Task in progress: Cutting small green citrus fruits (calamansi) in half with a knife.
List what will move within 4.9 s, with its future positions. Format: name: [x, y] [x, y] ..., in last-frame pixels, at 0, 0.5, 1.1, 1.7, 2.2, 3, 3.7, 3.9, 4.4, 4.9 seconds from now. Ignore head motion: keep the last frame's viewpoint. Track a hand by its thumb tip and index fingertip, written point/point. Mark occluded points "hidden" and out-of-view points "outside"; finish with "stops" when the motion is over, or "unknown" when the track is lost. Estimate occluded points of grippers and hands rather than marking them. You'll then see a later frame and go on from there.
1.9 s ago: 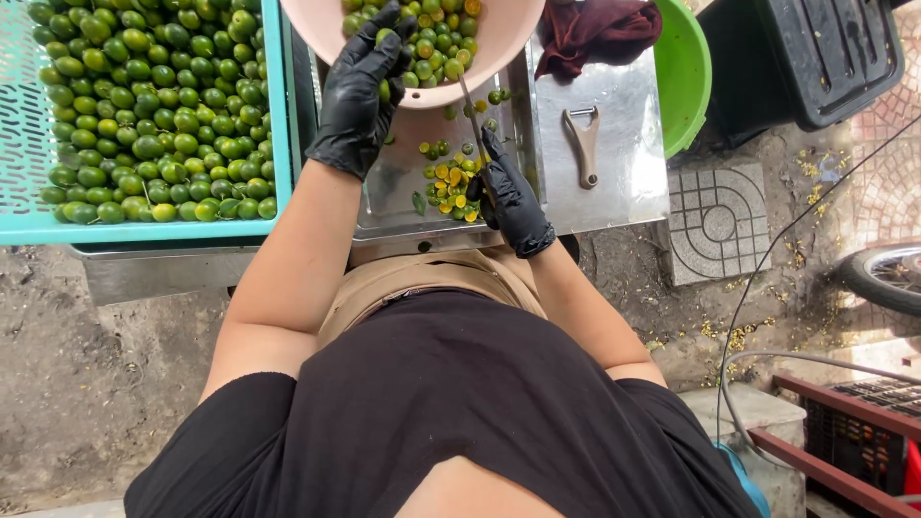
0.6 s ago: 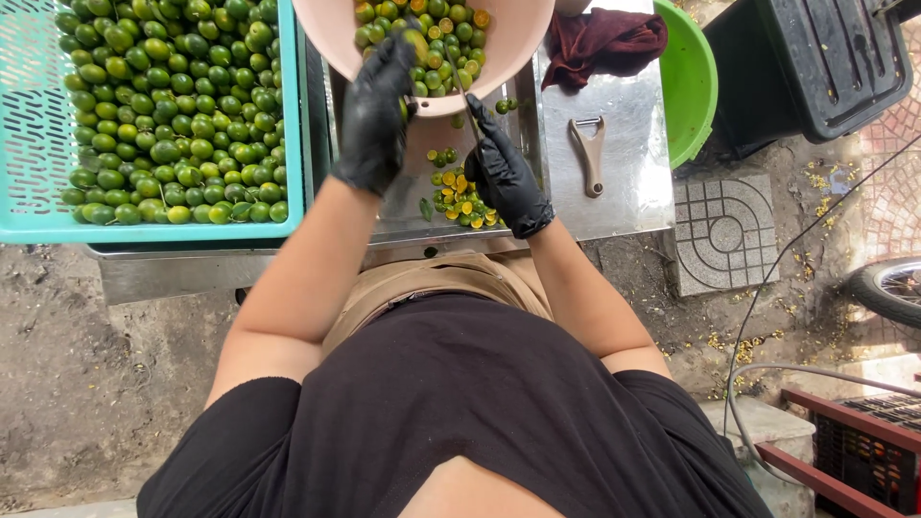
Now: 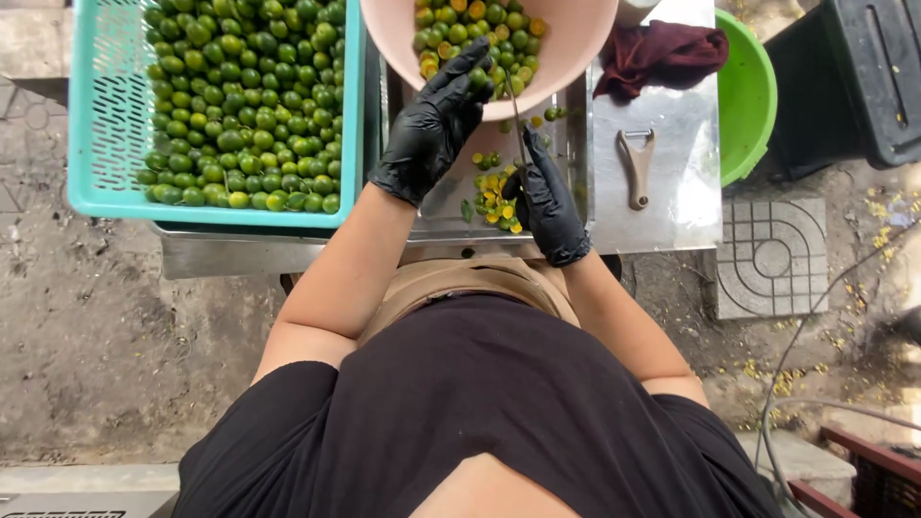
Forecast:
small kitchen knife: [521, 141] [506, 141] [484, 133] [524, 142] [506, 158] [512, 164] [510, 161] [497, 152] [492, 158] [513, 151]
handful of green calamansi: [476, 82] [470, 94] [461, 93] hidden hidden hidden hidden hidden hidden hidden
handful of green calamansi: hidden hidden hidden hidden hidden [399, 96] [459, 122] [471, 119] [472, 121] [460, 77]
left hand: [467, 82]/[474, 46] [463, 106]/[466, 65] [460, 111]/[457, 81] [408, 48]/[412, 24] [352, 123]/[323, 105] [355, 78]/[389, 52] [444, 100]/[473, 85] [460, 113]/[479, 95] [466, 123]/[477, 97] [457, 67]/[459, 40]
right hand: [526, 173]/[526, 131] [512, 183]/[522, 126] [495, 164]/[496, 108] [534, 166]/[526, 137] [517, 183]/[507, 161] [516, 189]/[528, 143] [522, 192]/[530, 129] [512, 195]/[523, 136] [503, 192]/[509, 135] [520, 176]/[518, 134]

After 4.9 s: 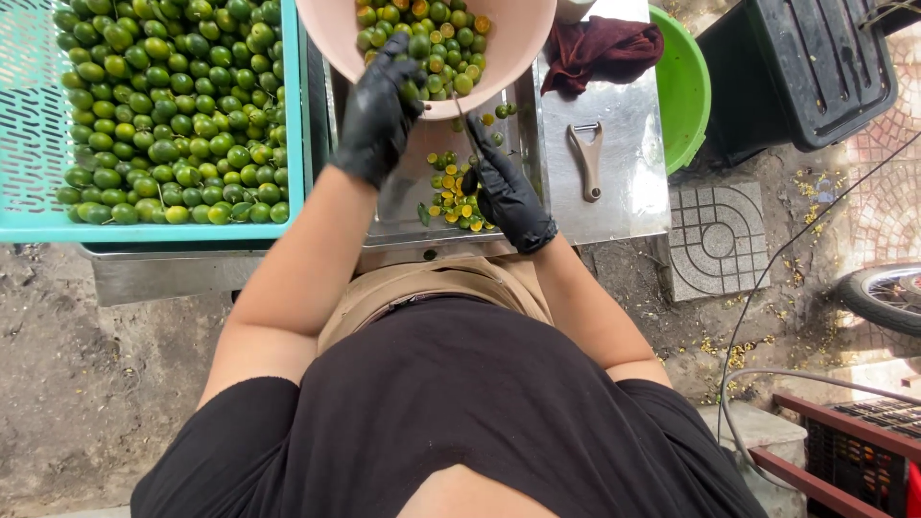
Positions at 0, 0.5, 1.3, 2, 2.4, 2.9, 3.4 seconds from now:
small kitchen knife: [472, 145] [469, 154] [453, 93] [525, 149] [473, 142] [501, 155] [512, 163]
handful of green calamansi: [413, 72] [419, 81] [445, 107] hidden hidden hidden hidden
pile of citrus trimmings: [456, 196] [456, 196] [456, 196] [456, 196] [468, 186] [475, 185] [478, 192]
left hand: [410, 62]/[410, 34] [418, 78]/[418, 46] [437, 112]/[443, 85] [391, 143]/[380, 117] [409, 162]/[420, 140] [435, 175]/[443, 152] [451, 178]/[454, 170]
right hand: [480, 170]/[475, 128] [477, 179]/[478, 126] [463, 136]/[469, 85] [527, 162]/[528, 127] [498, 141]/[475, 130] [527, 155]/[505, 145] [528, 161]/[524, 152]

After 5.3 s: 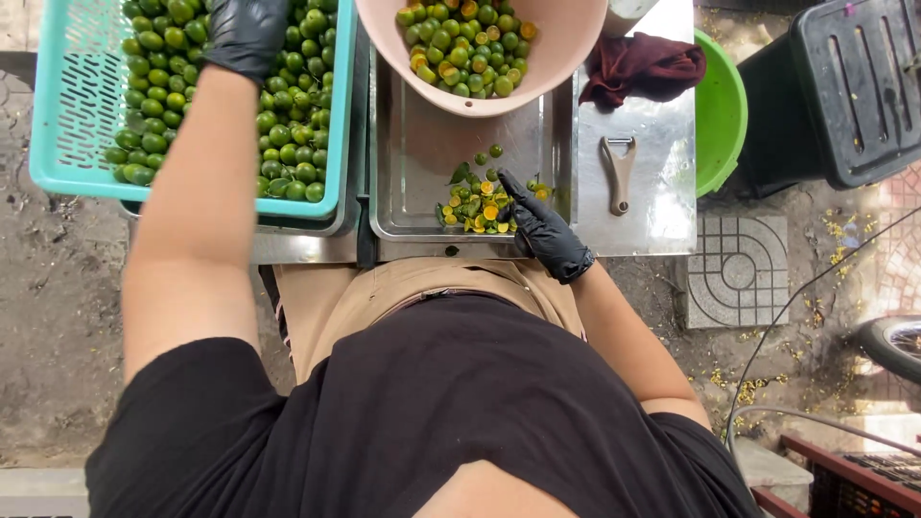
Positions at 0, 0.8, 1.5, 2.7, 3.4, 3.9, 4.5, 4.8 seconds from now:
small kitchen knife: [509, 201] [500, 183] [509, 164] [511, 141] [512, 146] [497, 154] [513, 170] [515, 181]
handful of green calamansi: hidden [219, 71] [453, 106] [456, 112] [471, 114] [457, 105] [439, 68] [441, 75]
right hand: [513, 208]/[508, 173] [511, 200]/[498, 183] [525, 198]/[511, 157] [512, 156]/[520, 101] [517, 192]/[527, 131] [501, 189]/[507, 130] [519, 186]/[520, 134] [525, 193]/[507, 168]

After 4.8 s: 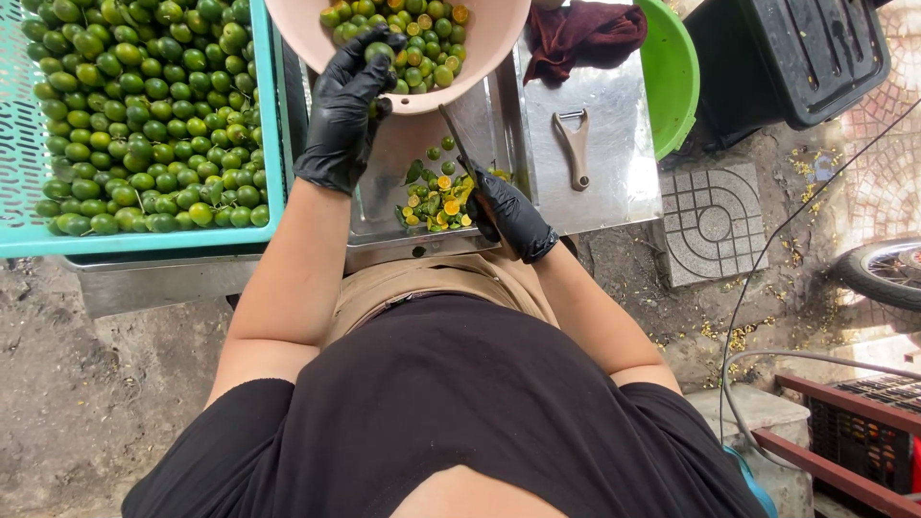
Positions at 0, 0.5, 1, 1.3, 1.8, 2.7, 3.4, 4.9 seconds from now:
small kitchen knife: [471, 167] [439, 135] [424, 90] [458, 125] [457, 144] [461, 96] [463, 171] [427, 134]
handful of green calamansi: [378, 69] [397, 90] [411, 98] [373, 43] [388, 83] [429, 96] hidden hidden
left hand: [381, 58]/[377, 27] [400, 93]/[397, 60] [412, 103]/[408, 75] [379, 58]/[369, 26] [369, 65]/[388, 49] [428, 106]/[420, 71] [265, 156]/[257, 143] [393, 107]/[397, 71]
right hand: [481, 177]/[462, 155] [453, 172]/[451, 105] [441, 128]/[436, 69] [466, 150]/[457, 97] [472, 172]/[463, 125] [463, 115]/[467, 56] [482, 194]/[469, 174] [438, 179]/[439, 116]

